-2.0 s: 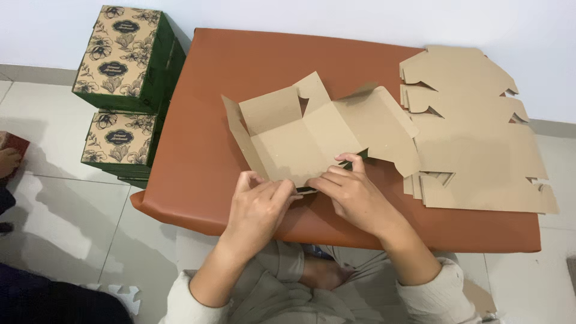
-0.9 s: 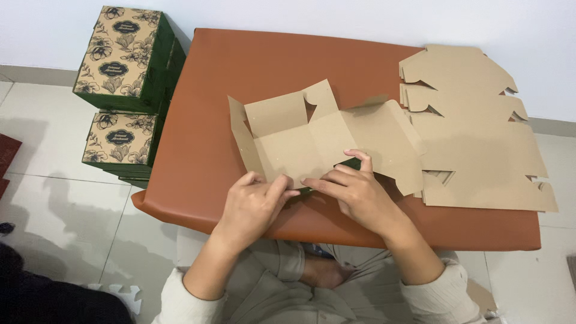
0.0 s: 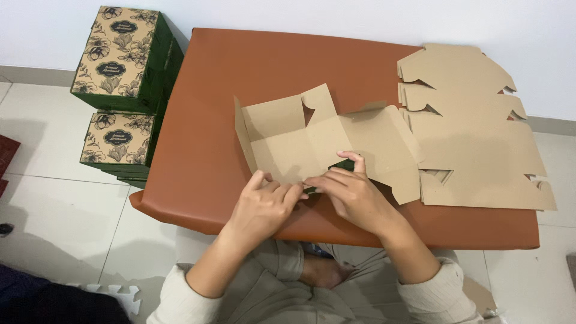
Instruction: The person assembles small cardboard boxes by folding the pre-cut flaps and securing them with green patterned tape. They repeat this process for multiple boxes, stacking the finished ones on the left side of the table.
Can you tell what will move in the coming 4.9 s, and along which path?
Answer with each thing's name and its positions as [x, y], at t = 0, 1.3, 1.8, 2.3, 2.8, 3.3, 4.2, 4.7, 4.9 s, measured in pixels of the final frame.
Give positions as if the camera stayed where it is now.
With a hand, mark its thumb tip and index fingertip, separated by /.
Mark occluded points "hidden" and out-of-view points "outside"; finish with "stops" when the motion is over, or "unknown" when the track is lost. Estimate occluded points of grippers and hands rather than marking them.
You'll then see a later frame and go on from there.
floral cardboard box with green sides: [315, 147] [290, 147] [302, 151] [294, 147] [293, 147] [293, 147] [293, 149] [293, 155] [290, 147]
left hand: [298, 189]/[297, 188] [303, 202]/[315, 202] [297, 198]/[290, 201] [320, 180]/[309, 178] [317, 186]/[314, 186] [318, 186]/[317, 188] [301, 189]/[307, 188] [244, 200]/[256, 196] [242, 205]/[219, 172]
right hand: [319, 186]/[308, 186] [327, 230]/[319, 196] [349, 214]/[350, 182] [348, 216]/[342, 212] [344, 185]/[347, 185] [335, 190]/[341, 192] [336, 195]/[327, 186] [347, 194]/[329, 192] [326, 197]/[327, 187]

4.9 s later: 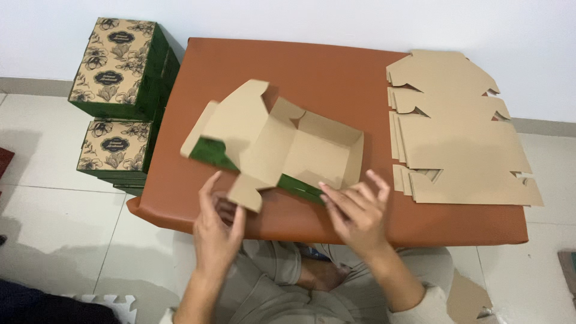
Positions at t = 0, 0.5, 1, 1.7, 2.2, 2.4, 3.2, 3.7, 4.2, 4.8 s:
floral cardboard box with green sides: [286, 148] [276, 157] [297, 143] [299, 141] [310, 131] [310, 139] [314, 141] [314, 140] [310, 140] [277, 153]
left hand: [240, 206]/[218, 175] [301, 234]/[285, 223] [301, 220]/[293, 200] [294, 200]/[284, 207] [291, 186]/[289, 185] [296, 182]/[299, 182] [299, 185]/[300, 185] [299, 185]/[299, 187] [295, 193]/[297, 184] [290, 197]/[270, 200]
right hand: [322, 196]/[322, 186] [388, 193]/[347, 176] [323, 197]/[324, 182] [350, 144]/[345, 139] [327, 174]/[326, 175] [319, 176]/[317, 177] [323, 178]/[318, 180] [313, 186]/[310, 187] [320, 185]/[313, 185] [288, 243]/[297, 214]

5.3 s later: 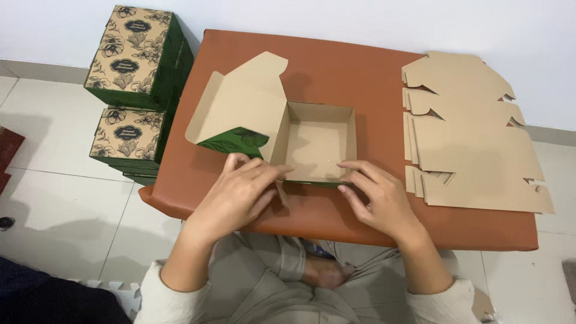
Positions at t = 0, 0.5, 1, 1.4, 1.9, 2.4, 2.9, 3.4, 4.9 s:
left hand: [272, 192]/[288, 173] [287, 190]/[285, 187] [294, 182]/[292, 182] [297, 178]/[294, 177] [299, 180]/[293, 178] [301, 182]/[296, 182] [310, 177]/[296, 172] [313, 178]/[300, 178] [242, 164]/[268, 158]
right hand: [341, 187]/[342, 185] [327, 189]/[333, 190] [324, 192]/[330, 193] [323, 190]/[327, 190] [324, 191]/[325, 188] [324, 187]/[328, 188] [326, 183]/[316, 176] [328, 187]/[318, 178] [388, 79]/[399, 60]

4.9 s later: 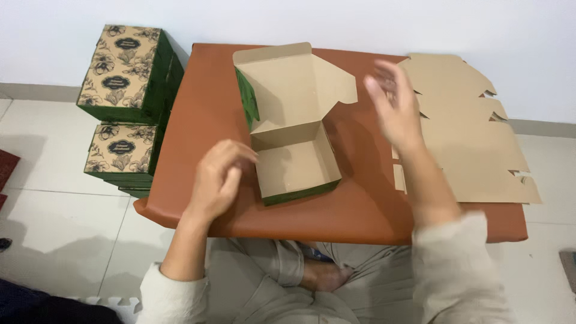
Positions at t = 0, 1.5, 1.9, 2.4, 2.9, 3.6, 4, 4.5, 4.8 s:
floral cardboard box with green sides: [290, 144] [287, 174] [286, 175] [284, 176] [287, 170] stops
left hand: [234, 169]/[258, 163] [245, 173]/[248, 134] [245, 196]/[254, 154] [254, 205]/[259, 181] [263, 203]/[265, 182] [262, 202]/[266, 195] [264, 201]/[268, 195] [260, 202]/[265, 192] [260, 207]/[248, 179]
right hand: [369, 82]/[379, 63] [322, 169]/[332, 139] [320, 203]/[327, 161] [319, 211]/[324, 182] [322, 198]/[327, 178] [326, 199]/[325, 196] [327, 198]/[324, 201] [327, 198]/[322, 197] [321, 208]/[331, 177]

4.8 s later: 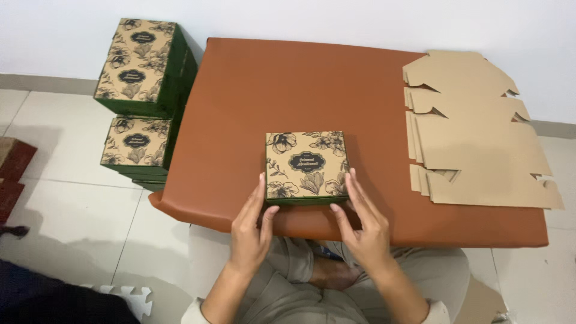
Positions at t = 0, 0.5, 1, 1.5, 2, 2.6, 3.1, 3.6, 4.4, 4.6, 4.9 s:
floral cardboard box with green sides: [307, 167] [281, 168] [108, 137] [119, 130] [123, 128] [132, 126] stops
flat die-cut cardboard box blank: [477, 133] [477, 133] [477, 133] [477, 133] [477, 133] [477, 133] [530, 129] [534, 128] outside [431, 133] [303, 160]
left hand: [274, 205]/[262, 176] [237, 194]/[233, 169] [66, 156]/[74, 155] [78, 140]/[89, 144] [84, 141]/[90, 148] [290, 190]/[291, 165] [286, 189]/[286, 161] [286, 188]/[287, 161] [286, 187]/[281, 158] [289, 188]/[258, 146] [280, 195]/[289, 187]
right hand: [335, 207]/[346, 176] [307, 219]/[311, 205] [296, 212]/[291, 192] [295, 208]/[290, 194] [296, 210]/[289, 197] [443, 210]/[465, 188] [451, 202]/[451, 185] [453, 201]/[452, 185] [496, 188]/[486, 183] [402, 197]/[401, 197] [360, 222]/[349, 219]

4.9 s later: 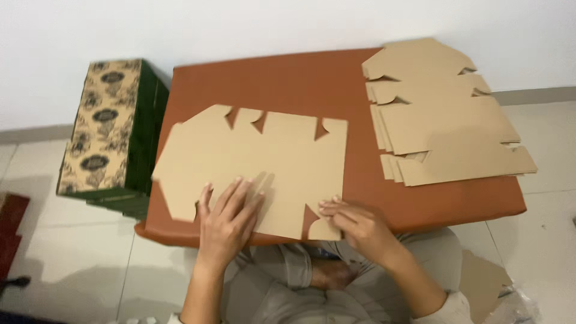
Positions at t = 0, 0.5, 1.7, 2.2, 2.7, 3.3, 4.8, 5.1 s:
flat die-cut cardboard box blank: [256, 169] [247, 176] [243, 171] [242, 171] [253, 168] [248, 169] [271, 171] [275, 170]
left hand: [256, 205]/[262, 196] [288, 240]/[286, 211] [311, 217]/[317, 202] [296, 246]/[302, 197] [258, 222]/[273, 205] [268, 201]/[256, 193] [251, 217]/[261, 210] [262, 210]/[255, 203]
right hand: [336, 219]/[324, 217] [343, 221]/[326, 208] [345, 194]/[333, 175] [330, 199]/[327, 175] [324, 227]/[323, 211] [307, 197]/[325, 160] [318, 210]/[319, 208] [279, 203]/[285, 199]

